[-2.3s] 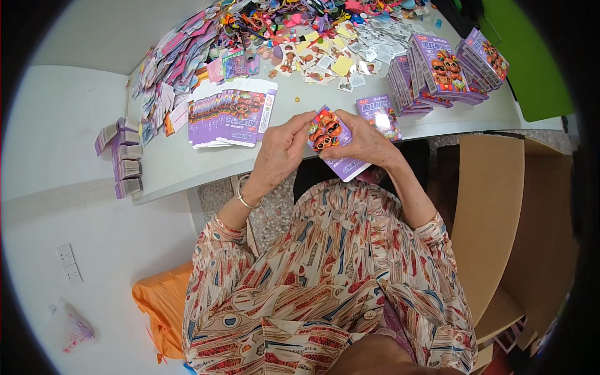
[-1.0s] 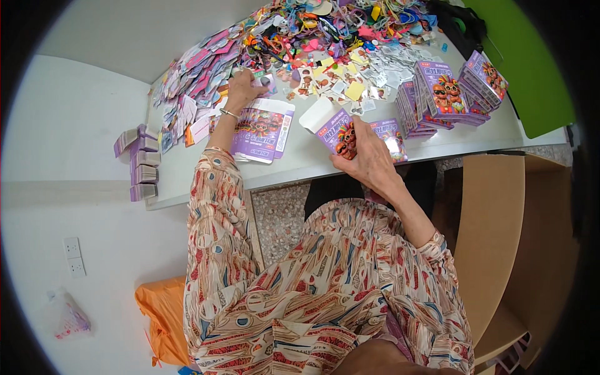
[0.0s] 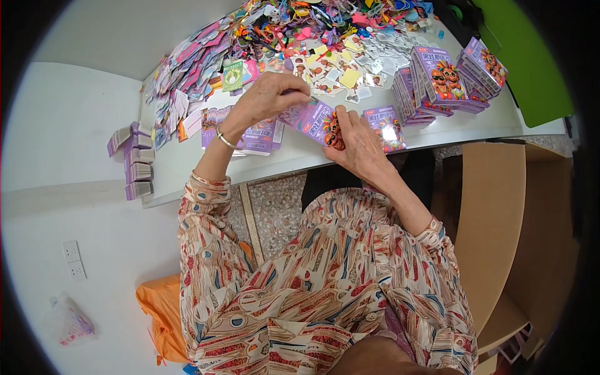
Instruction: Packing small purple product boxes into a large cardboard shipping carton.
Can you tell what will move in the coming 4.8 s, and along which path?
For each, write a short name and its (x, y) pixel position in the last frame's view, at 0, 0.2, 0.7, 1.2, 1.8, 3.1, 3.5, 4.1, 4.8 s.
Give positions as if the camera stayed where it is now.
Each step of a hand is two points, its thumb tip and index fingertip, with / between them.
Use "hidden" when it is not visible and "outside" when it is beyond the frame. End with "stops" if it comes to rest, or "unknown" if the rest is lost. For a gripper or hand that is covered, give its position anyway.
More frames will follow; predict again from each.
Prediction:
purple product box: (325, 127) (331, 122) (327, 124) (322, 124) (329, 124) (337, 121) (335, 121) (339, 124) (340, 126)
shiny purple trading card: (296, 112) (298, 104) (293, 109) (305, 103) hidden hidden hidden hidden hidden
yellow-backed sticker: hidden hidden hidden hidden hidden (290, 63) (314, 101) (323, 108) (326, 103)
left hand: (303, 96)/(300, 92) (293, 93)/(294, 87) (286, 94)/(286, 91) (304, 103)/(300, 100) (277, 83)/(271, 79) (282, 62)/(281, 61) (305, 97)/(305, 91) (314, 103)/(317, 97) (328, 105)/(331, 100)
right hand: (331, 149)/(342, 108) (333, 146)/(346, 107) (331, 148)/(343, 108) (327, 150)/(339, 109) (331, 146)/(346, 115) (331, 143)/(353, 109) stops

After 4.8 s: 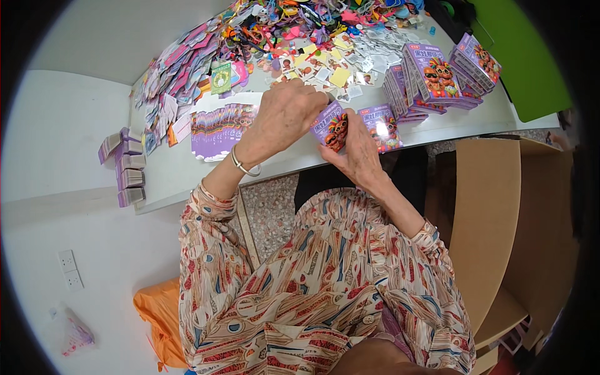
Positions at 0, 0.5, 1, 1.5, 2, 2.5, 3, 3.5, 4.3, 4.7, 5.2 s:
purple product box: (331, 127) (331, 125) (343, 137) (351, 142) (337, 127) (330, 133) (327, 135) (326, 136) (337, 124) (328, 124) (324, 126)
yellow-backed sticker: (316, 104) (318, 100) (318, 103) (312, 122) (326, 120) (330, 124) (326, 124) (324, 125) (337, 112) (326, 107) (322, 110)
left hand: (318, 106)/(321, 100) (311, 96)/(313, 87) (298, 107)/(306, 95) (284, 129)/(293, 119) (325, 88)/(324, 80) (366, 76)/(363, 62) (360, 58)/(353, 55) (355, 93)/(359, 89) (333, 63)/(334, 59) (314, 113)/(315, 102) (269, 66)/(269, 65)

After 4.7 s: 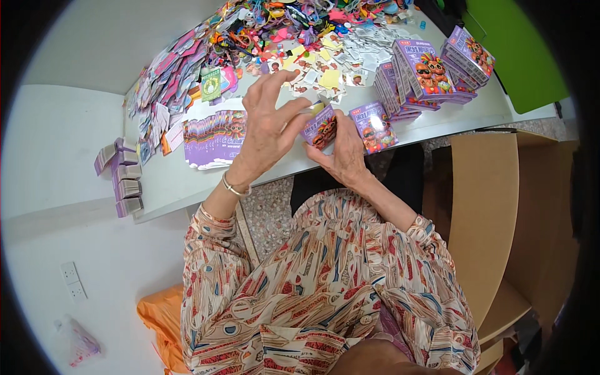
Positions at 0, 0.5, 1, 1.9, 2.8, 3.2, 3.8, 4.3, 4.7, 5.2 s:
small dark plastic toy: hidden hidden hidden hidden hidden (286, 73) (282, 71) (297, 94) (308, 111) hidden
left hand: (303, 117)/(304, 106) (257, 71)/(257, 70) (245, 37)/(240, 39) (256, 37)/(242, 41) (218, 28)/(225, 29) (254, 62)/(249, 56) (276, 73)/(278, 66) (301, 109)/(302, 100) (294, 115)/(294, 98) (303, 135)/(300, 114)
right hand: (309, 144)/(335, 109) (309, 147)/(331, 111) (311, 142)/(334, 106) (312, 141)/(334, 106) (310, 140)/(333, 104) (309, 140)/(333, 104) (309, 140)/(333, 104) (309, 141)/(331, 105) (309, 143)/(330, 95) (311, 146)/(318, 98)

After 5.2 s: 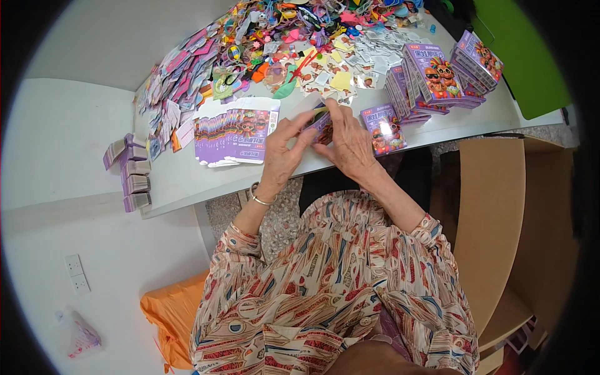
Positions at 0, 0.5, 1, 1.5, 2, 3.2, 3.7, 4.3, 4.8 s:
purple product box: (320, 125) (325, 121) (323, 121) (323, 117) (318, 120) (319, 117) (317, 117) (375, 126) (360, 129)
left hand: (313, 135)/(311, 114) (322, 135)/(323, 113) (314, 117)/(312, 105) (314, 120)/(314, 107) (313, 101)/(312, 95) (307, 127)/(308, 112) (306, 126)/(306, 111) (365, 116)/(360, 101) (359, 128)/(343, 108)
right hand: (321, 146)/(329, 99) (322, 144)/(339, 96) (320, 143)/(335, 103) (319, 144)/(337, 98) (319, 144)/(334, 100) (318, 144)/(337, 97) (318, 143)/(336, 98) (398, 139)/(409, 131) (369, 143)/(389, 131)

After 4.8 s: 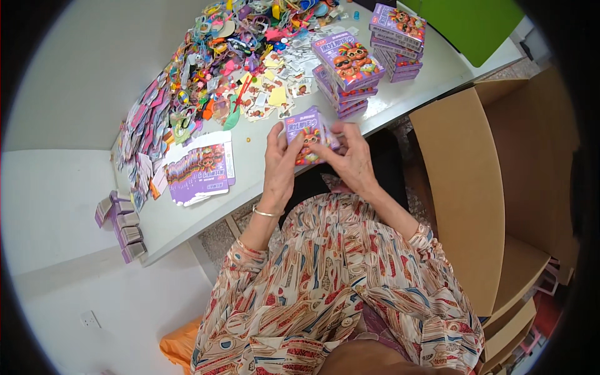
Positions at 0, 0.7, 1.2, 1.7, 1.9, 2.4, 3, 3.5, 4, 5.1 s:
purple product box: (305, 137) (317, 95) (351, 46) (353, 52) (353, 52) (327, 64) hidden hidden hidden hidden
purple product box: (329, 139) (356, 88) (404, 4) (399, 17) stops
stack of purple product boxes: (345, 82) (345, 82) (345, 82) (345, 82) (345, 82) (337, 87) (291, 126) (290, 124) (294, 125) (289, 111)
left hand: (302, 136)/(286, 122) (284, 88)/(271, 61) (340, 27)/(332, 19) (335, 36)/(318, 31) (308, 45)/(290, 41) (326, 52)/(315, 52) (262, 156)/(238, 141) (296, 151)/(269, 127) (256, 152)/(249, 140) (237, 135)/(238, 125)
right hand: (315, 147)/(332, 130) (336, 119)/(349, 87) (418, 4)/(410, 9) (420, 5)/(430, 11) (403, 45)/(402, 56) (355, 47)/(337, 62) (277, 144)/(302, 96) (314, 91)/(336, 64) (342, 82)/(353, 88) (328, 105)/(329, 94)

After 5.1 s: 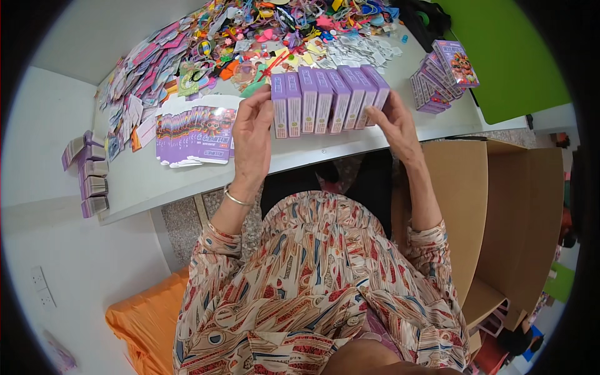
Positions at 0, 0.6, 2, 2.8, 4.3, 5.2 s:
stack of purple product boxes: (327, 100) (326, 116) (447, 121) (501, 234) (439, 248) (442, 249)
left hand: (268, 104)/(270, 94) (266, 123)/(269, 114) (381, 122)/(369, 74) (504, 224)/(497, 213) (426, 252)/(419, 247) (430, 253)/(424, 250)
right hand: (365, 109)/(365, 99) (354, 133)/(366, 116) (418, 145)/(472, 141) (496, 237)/(500, 237) (443, 246)/(457, 240) (459, 256)/(455, 262)

